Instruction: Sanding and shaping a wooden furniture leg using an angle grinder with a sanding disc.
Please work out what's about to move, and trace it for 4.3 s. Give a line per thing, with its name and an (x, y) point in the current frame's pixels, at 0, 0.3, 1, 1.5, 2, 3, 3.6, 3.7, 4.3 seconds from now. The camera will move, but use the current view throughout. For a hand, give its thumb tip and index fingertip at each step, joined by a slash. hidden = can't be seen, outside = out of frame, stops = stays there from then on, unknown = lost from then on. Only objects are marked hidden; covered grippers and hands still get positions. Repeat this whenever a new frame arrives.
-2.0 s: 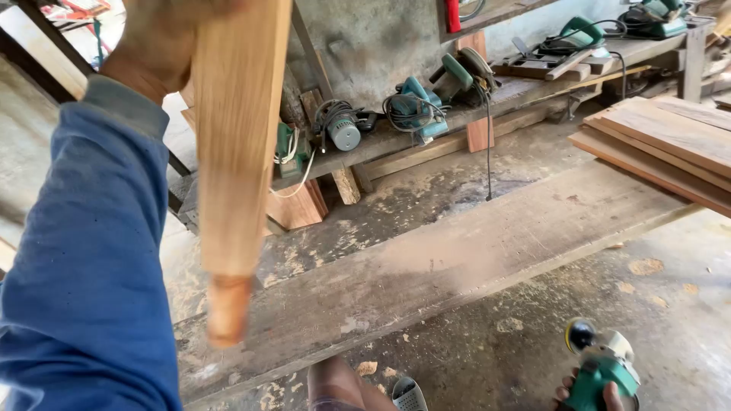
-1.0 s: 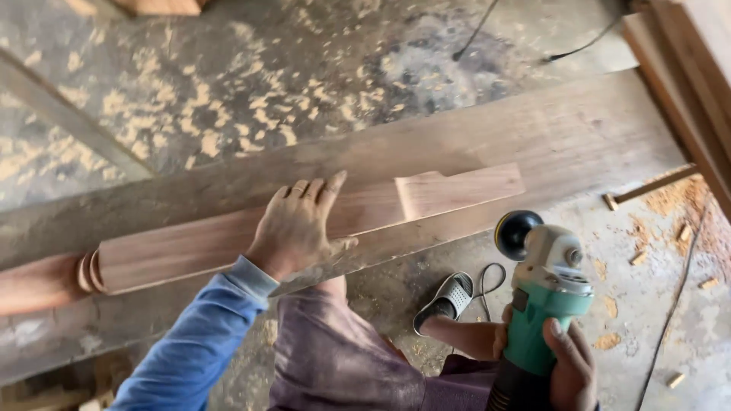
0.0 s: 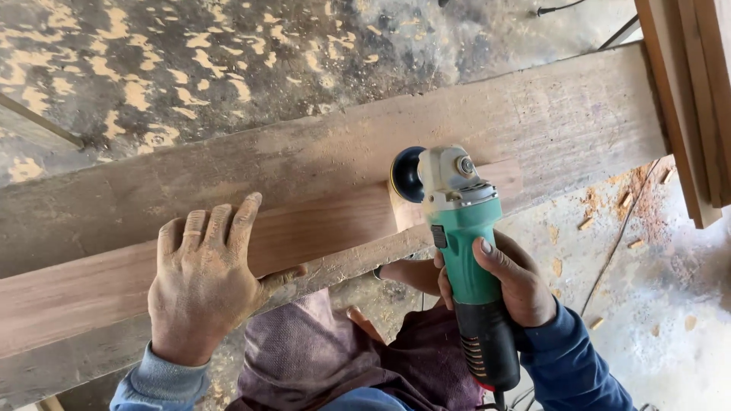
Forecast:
turned wooden furniture leg: (135, 280) (142, 269) (148, 263) (152, 266) (154, 267) (160, 265) stops
green angle grinder with sanding disc: (469, 260) (466, 253) (470, 255) (468, 259) (471, 255) (469, 265) (468, 274) (467, 274) (472, 280)
left hand: (308, 278)/(249, 198) (309, 274)/(253, 201) (309, 271)/(250, 198) (312, 271)/(252, 197) (314, 269)/(253, 201) stops
right hand: (485, 238)/(444, 237) (480, 230)/(443, 232) (478, 238)/(449, 240) (484, 239)/(447, 238) (467, 248)/(453, 246) (463, 261)/(450, 256) (487, 257)/(447, 258) (482, 257)/(445, 258) (492, 262)/(450, 264)

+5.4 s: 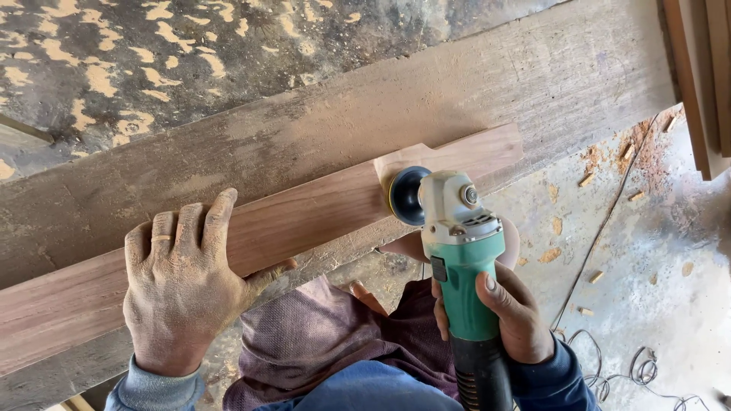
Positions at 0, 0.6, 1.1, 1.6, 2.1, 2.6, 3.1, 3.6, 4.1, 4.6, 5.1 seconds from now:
turned wooden furniture leg: (111, 292) (112, 294) (111, 294) (120, 291) (130, 302) (202, 256) stops
green angle grinder with sanding disc: (467, 289) (484, 283) (470, 290) (502, 280) (504, 295) (437, 343) (421, 361) (488, 277) (389, 297) (211, 377) (311, 340)
left hand: (299, 266)/(225, 194) (303, 270)/(226, 196) (304, 267)/(226, 192) (303, 268)/(229, 195) (300, 276)/(234, 194) (423, 373)/(422, 339) (429, 370)/(435, 334) (498, 254)/(514, 251) (378, 283)/(417, 273) (192, 372)/(250, 318) (304, 332)/(342, 306)
right hand: (490, 274)/(443, 265) (496, 265)/(465, 250) (496, 270)/(444, 267) (508, 265)/(478, 257) (513, 281)/(474, 273) (458, 365)/(451, 310) outside/(467, 363) (494, 321)/(502, 264) (394, 343)/(408, 276) outside/(235, 346) (322, 410)/(334, 322)

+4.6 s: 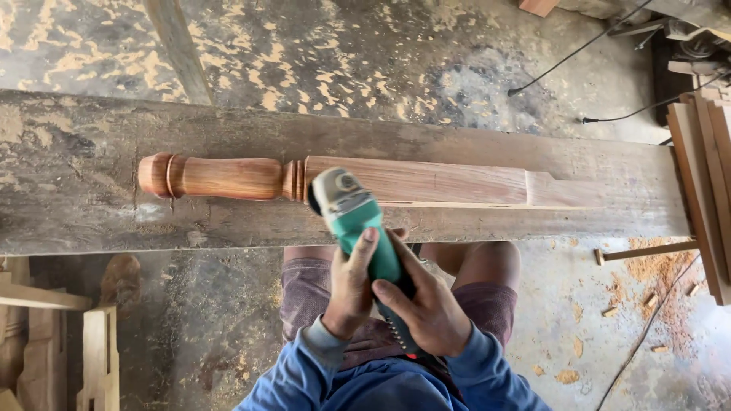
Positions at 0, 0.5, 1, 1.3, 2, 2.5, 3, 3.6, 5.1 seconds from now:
green angle grinder with sanding disc: (371, 245) (430, 246) (522, 256) (513, 255) (461, 259) (369, 256) (436, 256) (542, 246) (355, 224)
left hand: (369, 230)/(392, 226) (431, 232)/(447, 237) (529, 234)/(533, 242) (527, 236)/(529, 248) (473, 242)/(476, 244) (366, 240)/(388, 239) (436, 237)/(454, 244) (557, 229)/(552, 246) (345, 204)/(367, 206)
right hand: (382, 281)/(391, 227) (439, 286)/(445, 239) (522, 285)/(530, 254) (518, 278)/(530, 249) (458, 297)/(468, 255) (377, 295)/(389, 241) (441, 292)/(449, 243) (542, 270)/(549, 244) (371, 272)/(376, 221)

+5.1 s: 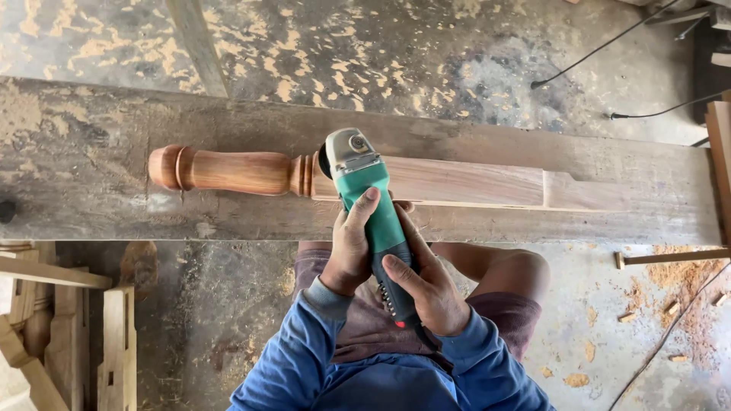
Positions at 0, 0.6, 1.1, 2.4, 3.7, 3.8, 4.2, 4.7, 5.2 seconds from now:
green angle grinder with sanding disc: (376, 211) (523, 224) (563, 226) (562, 231) (549, 222) (536, 221) (434, 216) (471, 222) (564, 232)
left hand: (368, 191)/(388, 195) (529, 203)/(536, 216) (584, 211)/(582, 217) (580, 222)/(577, 228) (570, 214)/(575, 218) (555, 212)/(559, 214) (445, 208)/(451, 202) (482, 213)/(484, 203) (584, 224)/(585, 228)
right hand: (389, 259)/(397, 209) (527, 262)/(532, 226) (580, 259)/(572, 232) (578, 267)/(575, 239) (569, 262)/(568, 238) (556, 261)/(560, 235) (456, 260)/(459, 219) (487, 265)/(488, 225) (576, 266)/(575, 236)

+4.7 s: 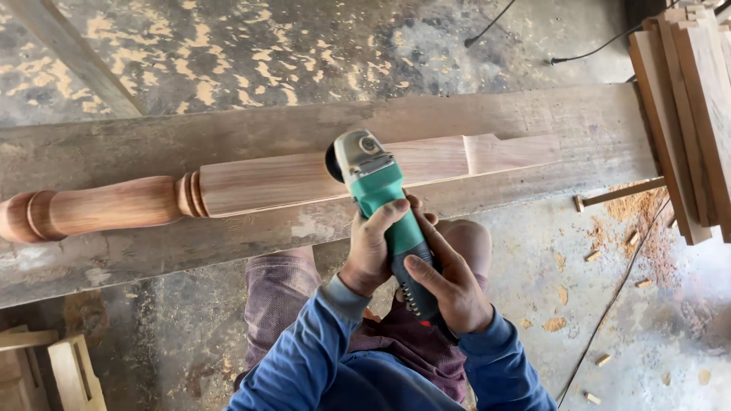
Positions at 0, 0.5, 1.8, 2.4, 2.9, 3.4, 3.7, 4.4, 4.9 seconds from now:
green angle grinder with sanding disc: (389, 215) (495, 204) (305, 248) (459, 236) (477, 236) (318, 265) (310, 275) (268, 290) (451, 263)
left hand: (399, 204)/(403, 191) (512, 193)/(517, 195) (306, 237)/(317, 220) (474, 224)/(476, 219) (495, 224)/(498, 225) (323, 257)/(333, 244) (313, 265)/(324, 250) (267, 278)/(283, 257) (465, 258)/(475, 251)
right hand: (410, 262)/(413, 213) (506, 242)/(506, 207) (328, 301)/(332, 239) (474, 283)/(473, 237) (491, 279)/(491, 237) (345, 313)/(349, 254) (329, 331)/(335, 266) (285, 348)/(294, 273) (448, 317)/(467, 265)

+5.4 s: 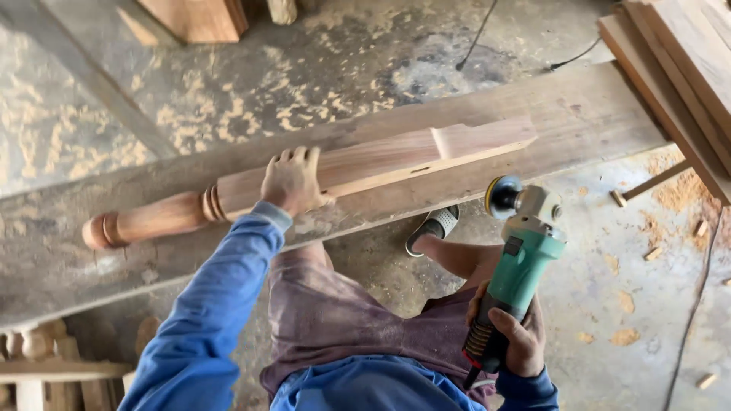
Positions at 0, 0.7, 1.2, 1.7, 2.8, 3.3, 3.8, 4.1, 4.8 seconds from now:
turned wooden furniture leg: (322, 174) (281, 186) (250, 199) stops
green angle grinder with sanding disc: (517, 272) (490, 272) (404, 236) (413, 222) (359, 202) (460, 185) (473, 169) (409, 178) (490, 176)
left hand: (338, 205)/(311, 148) (284, 218)/(271, 161) (397, 253)/(407, 243) (421, 214)/(427, 213) (350, 194)/(371, 193) (458, 167)/(470, 175) (476, 142)/(489, 157) (412, 159)/(424, 167) (493, 154)/(498, 165)
right hand: (497, 311)/(496, 282) (473, 311)/(474, 277) (407, 257)/(407, 227) (421, 239)/(422, 206) (367, 217)/(363, 186) (470, 198)/(467, 179) (486, 178)/(480, 165) (425, 186)/(425, 165) (501, 187)/(499, 167)

